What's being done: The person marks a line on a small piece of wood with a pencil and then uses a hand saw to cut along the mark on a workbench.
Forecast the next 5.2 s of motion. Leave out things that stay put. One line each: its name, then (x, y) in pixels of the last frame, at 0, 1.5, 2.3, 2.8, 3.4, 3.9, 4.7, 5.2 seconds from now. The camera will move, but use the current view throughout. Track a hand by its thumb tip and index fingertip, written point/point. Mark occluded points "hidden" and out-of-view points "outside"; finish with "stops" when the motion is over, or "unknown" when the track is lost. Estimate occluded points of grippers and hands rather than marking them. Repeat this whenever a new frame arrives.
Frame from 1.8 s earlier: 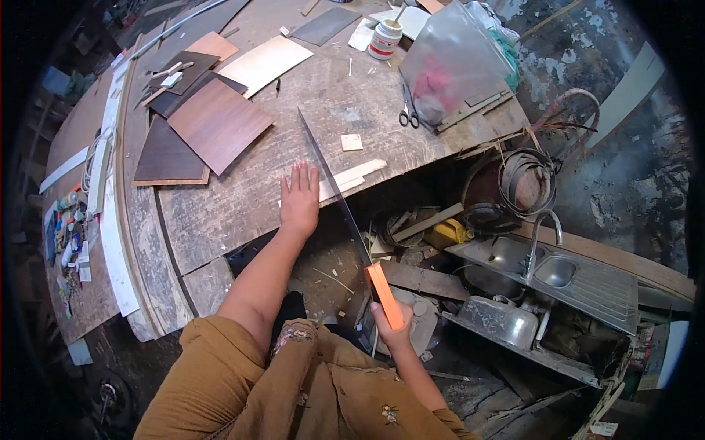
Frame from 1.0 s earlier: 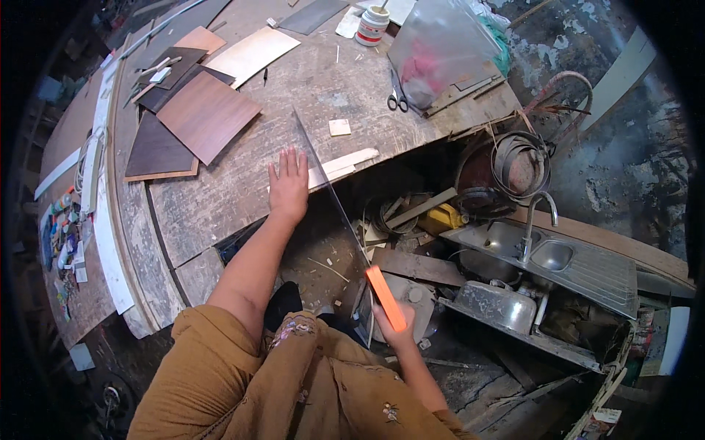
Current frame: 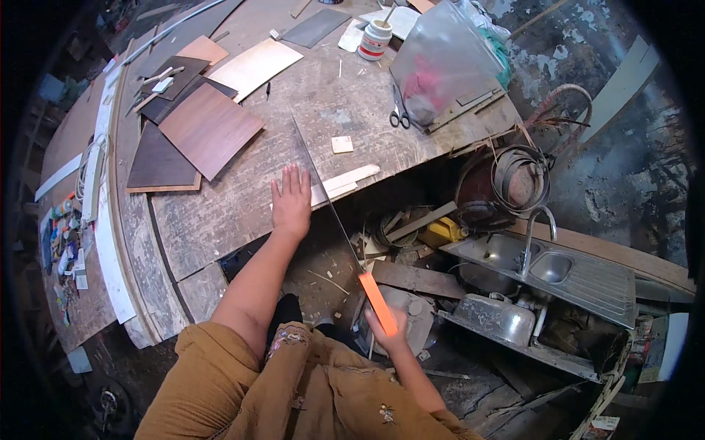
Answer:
hand saw with orange handle: (349, 245) (357, 262) (345, 229) (346, 237) (345, 237) (350, 238) (345, 248) (350, 254)
right hand: (369, 313)/(375, 319) (370, 333)/(376, 337) (360, 295)/(366, 300) (362, 305)/(369, 310) (358, 301)/(364, 305) (366, 301)/(372, 306) (355, 315)/(362, 321) (362, 322)/(367, 327)

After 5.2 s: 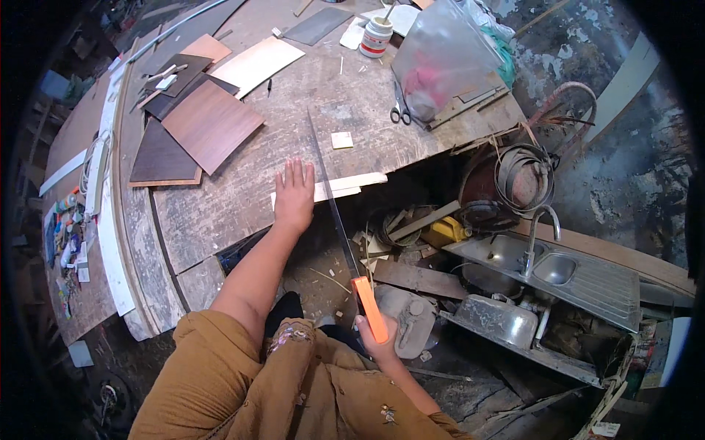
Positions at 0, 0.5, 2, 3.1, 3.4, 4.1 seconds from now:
hand saw with orange handle: (347, 249) (343, 238) (348, 245) (345, 235) (343, 217) (349, 243)
right hand: (358, 318)/(363, 323) (353, 307)/(360, 311) (361, 314)/(367, 319) (357, 302)/(362, 306) (354, 286)/(359, 291) (360, 310)/(365, 313)

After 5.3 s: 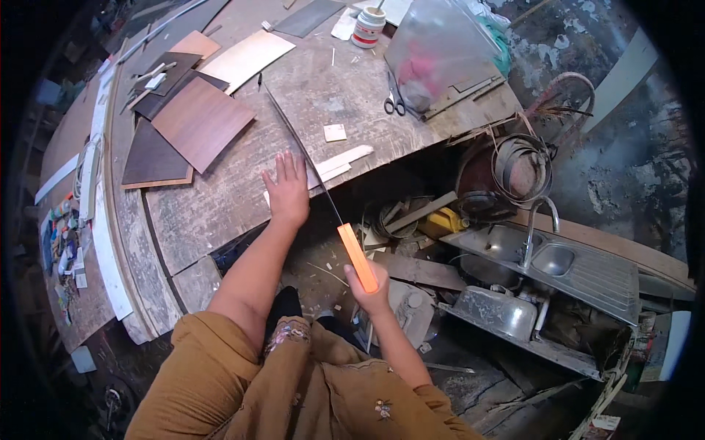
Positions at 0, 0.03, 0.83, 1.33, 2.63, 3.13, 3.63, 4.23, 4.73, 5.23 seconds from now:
hand saw with orange handle: (332, 202) (333, 205) (343, 235) (357, 257) (337, 211) (346, 224) (332, 240) (340, 249) (344, 261) (345, 255)
right hand: (351, 276)/(357, 280) (349, 269)/(356, 275) (362, 301)/(367, 308) (378, 323)/(383, 326) (361, 277)/(367, 282) (365, 292)/(370, 301) (344, 307)/(351, 312) (354, 314)/(361, 320) (360, 325)/(367, 330) (365, 320)/(370, 323)

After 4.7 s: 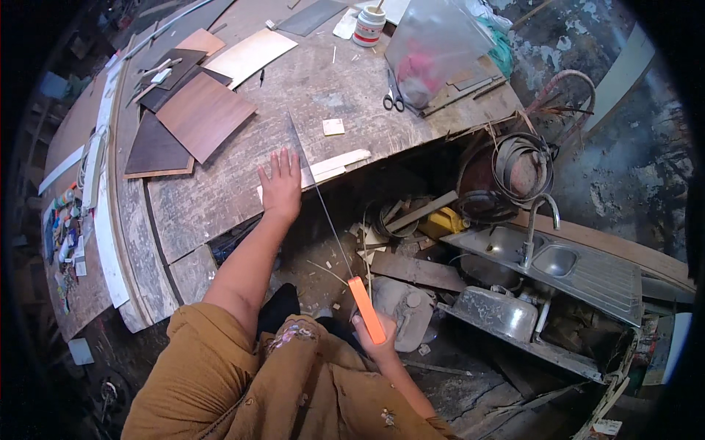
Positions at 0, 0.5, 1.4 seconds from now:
hand saw with orange handle: (342, 251) (343, 245) (345, 170)
pale wooden strip: (317, 173) (318, 168) (302, 175)
right hand: (355, 317)/(362, 322) (361, 312)/(366, 315) (357, 241)/(368, 250)

